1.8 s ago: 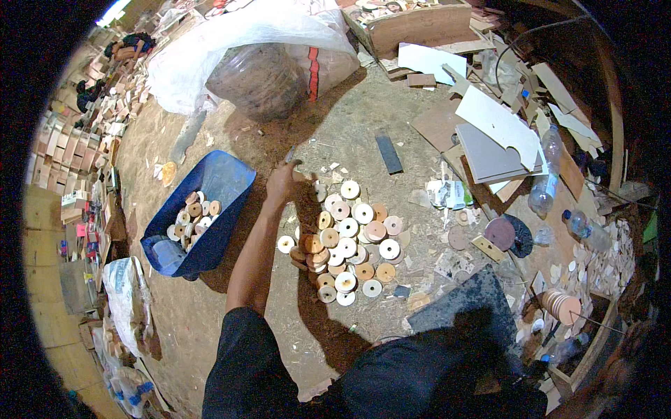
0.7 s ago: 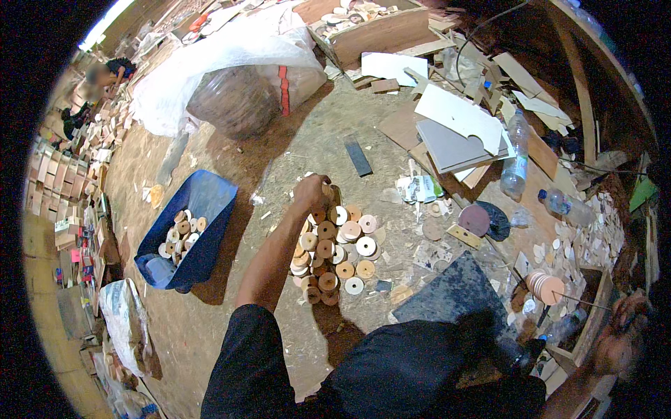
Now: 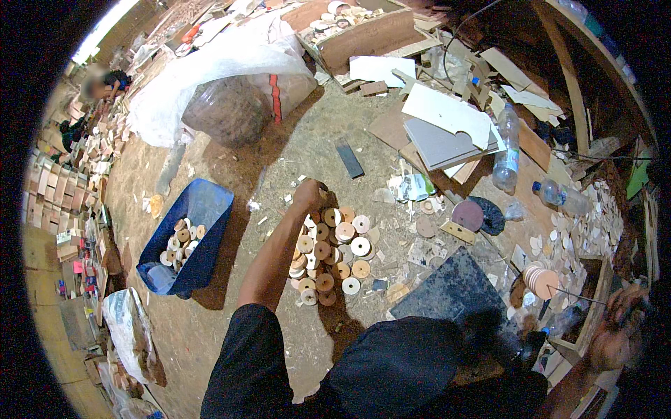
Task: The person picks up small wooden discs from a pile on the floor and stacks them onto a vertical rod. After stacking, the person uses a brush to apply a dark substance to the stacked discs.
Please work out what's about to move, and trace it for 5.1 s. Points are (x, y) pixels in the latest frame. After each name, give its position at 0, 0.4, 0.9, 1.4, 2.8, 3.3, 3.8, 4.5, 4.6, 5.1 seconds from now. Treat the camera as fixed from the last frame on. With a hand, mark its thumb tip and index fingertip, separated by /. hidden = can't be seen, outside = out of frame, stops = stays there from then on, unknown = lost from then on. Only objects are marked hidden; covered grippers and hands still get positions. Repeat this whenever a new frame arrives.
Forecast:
long stack of wooden discs on a wire rod: (540, 281) (541, 282) (546, 288) (565, 292) (520, 324) (510, 314) (501, 305) (517, 322) stops
handful of wooden discs: (320, 199) (319, 200) (318, 201) (291, 185) (255, 270) (281, 256) (280, 259) (260, 275) (265, 275) (294, 282)
left hand: (323, 199)/(323, 192) (328, 194)/(322, 191) (324, 194)/(322, 191) (303, 192)/(300, 180) (247, 284)/(255, 244) (288, 280)/(291, 247) (286, 274)/(288, 254) (271, 280)/(276, 260) (277, 279)/(279, 259) (268, 244)/(290, 247)
right hand: (634, 311)/(630, 304) (632, 312)/(632, 300) (633, 319)/(630, 307) (611, 239)/(608, 221) (394, 296)/(368, 280) (409, 288)/(384, 273) (414, 290)/(379, 269) (401, 293)/(367, 275) (402, 294)/(368, 275) (402, 299)/(368, 276)

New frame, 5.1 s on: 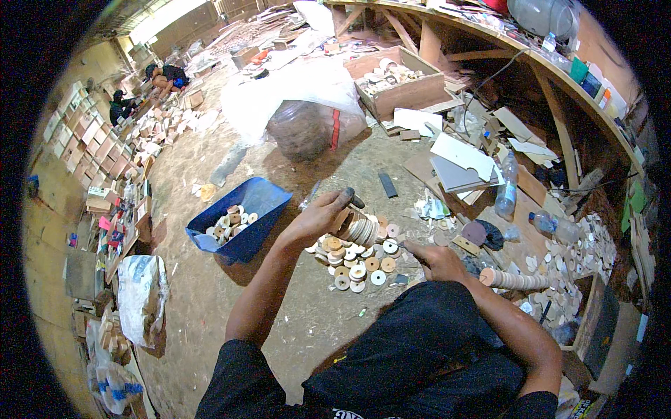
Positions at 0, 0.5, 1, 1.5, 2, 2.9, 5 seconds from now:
long stack of wooden discs on a wire rod: (513, 281) (512, 281) (512, 281) (511, 278) (519, 281) (523, 237) (514, 316)
handful of wooden discs: (359, 227) (365, 228) (367, 230) (390, 222) (431, 224) hidden hidden
left hand: (351, 194)/(360, 206) (352, 197)/(360, 203) (357, 204)/(362, 211) (343, 204)/(353, 196) (396, 197)/(393, 193) (325, 258)/(316, 249) (603, 255)/(603, 241)
right hand: (425, 265)/(404, 241) (422, 268)/(405, 241) (423, 266)/(405, 241) (425, 249)/(420, 239) (449, 246)/(446, 236) (555, 171)/(549, 167) (605, 340)/(605, 326)

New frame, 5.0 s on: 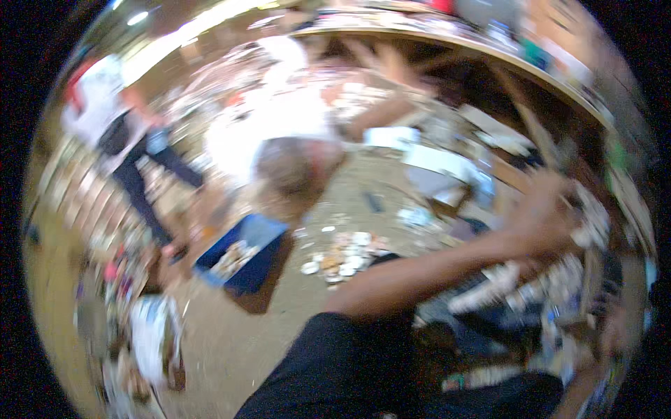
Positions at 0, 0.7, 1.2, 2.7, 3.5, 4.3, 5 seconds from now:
long stack of wooden discs on a wire rod: (493, 288) (513, 239) hidden (516, 241) (514, 234) (485, 230) (459, 233)
paintbrush with red-tipped handle: hidden (524, 346) (555, 345) (534, 333) (557, 318) (515, 255) (497, 328)
left hand: (566, 212)/(563, 199) (527, 168)/(524, 165) (581, 216)/(581, 206) (506, 155)/(506, 145) (503, 159)/(502, 148) (463, 149)/(460, 144) (432, 138)/(428, 135)
right hand: (603, 293)/(601, 280) (525, 359)/(522, 355) (550, 337)/(547, 336) (534, 326)/(537, 336) (565, 319)/(564, 320) (510, 266)/(514, 262) (494, 318)/(497, 315)

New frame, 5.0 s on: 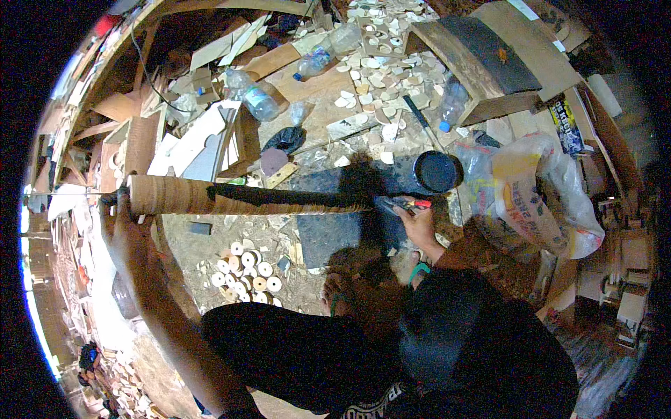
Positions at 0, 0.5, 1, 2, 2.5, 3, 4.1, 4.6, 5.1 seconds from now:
paintbrush with red-tipped handle: (399, 205) (396, 203) (381, 191) (462, 158) (464, 158) (400, 198) (356, 181) (334, 177) (367, 176)
left hand: (122, 191)/(121, 191) (119, 195)/(122, 187) (115, 188)/(122, 179) (117, 188)/(120, 184) (116, 183)/(122, 176) (115, 186)/(120, 182) (117, 181)/(124, 178) (122, 176)/(125, 176) (120, 174)/(122, 170)
right hand: (384, 202)/(386, 195) (385, 205)/(388, 197) (374, 197)/(375, 188) (449, 164)/(456, 167) (460, 152)/(461, 147) (389, 200)/(390, 193) (358, 191)/(358, 182) (350, 191)/(349, 182) (362, 181)/(362, 175)

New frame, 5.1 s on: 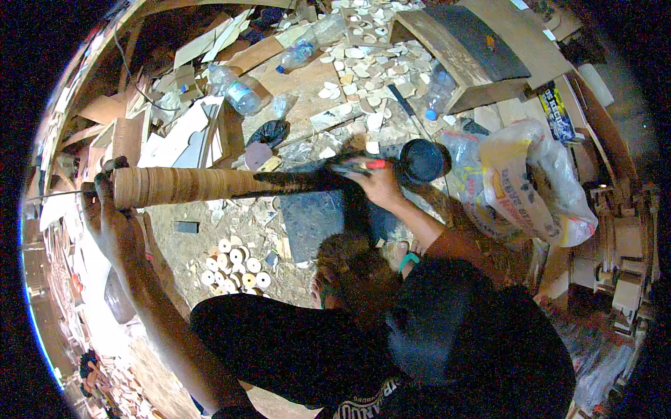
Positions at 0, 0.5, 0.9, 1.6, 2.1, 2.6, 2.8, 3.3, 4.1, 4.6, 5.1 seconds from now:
long stack of wooden discs on a wire rod: (233, 183) (232, 191) (231, 186) (233, 186) (233, 189) (232, 181) (233, 178) (233, 171) (233, 168) (236, 164) (233, 174)
paintbrush with red-tipped handle: (352, 167) (339, 153) (342, 153) (347, 157) (340, 158) (326, 158) (322, 158) (302, 148) (297, 132) (312, 127) (327, 132)
left hand: (103, 178)/(105, 174) (115, 182)/(114, 170) (119, 192)/(107, 166) (106, 177)/(110, 173) (106, 193)/(111, 175) (109, 193)/(109, 178) (110, 192)/(109, 174) (110, 189)/(109, 172) (114, 183)/(116, 167) (117, 194)/(121, 177) (109, 197)/(112, 179)
right hand: (347, 172)/(347, 165) (332, 164)/(347, 161) (342, 160)/(356, 161) (343, 162)/(357, 161) (339, 167)/(348, 161) (326, 166)/(327, 158) (321, 171)/(323, 162) (309, 168)/(309, 157) (303, 147)/(306, 142) (321, 130)/(326, 129) (327, 138)/(329, 131)

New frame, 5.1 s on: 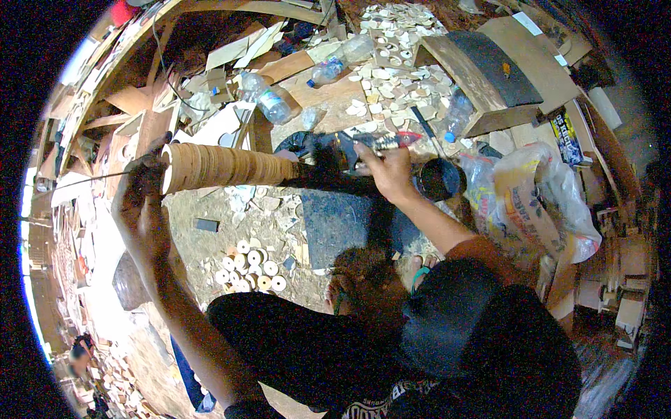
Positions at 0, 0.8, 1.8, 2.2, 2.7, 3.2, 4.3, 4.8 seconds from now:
long stack of wooden discs on a wire rod: (275, 171) (262, 193) (259, 182) (259, 186) (256, 183) (260, 184) (336, 127) (307, 137)
paintbrush with red-tipped handle: (356, 146) (385, 182) (379, 177) (366, 179) (350, 170) (378, 180) (410, 141) (381, 143)
left hand: (150, 172)/(154, 156) (129, 178)/(136, 173) (129, 175)/(135, 172) (128, 175)/(135, 173) (132, 167)/(139, 178) (133, 163)/(137, 165) (214, 22)/(196, 29) (162, 82)/(162, 76)
right hand: (357, 151)/(358, 145) (379, 184)/(386, 180) (377, 180)/(382, 175) (366, 184)/(369, 176) (349, 183)/(350, 170) (374, 183)/(378, 176) (416, 154)/(417, 145) (380, 158)/(381, 150)

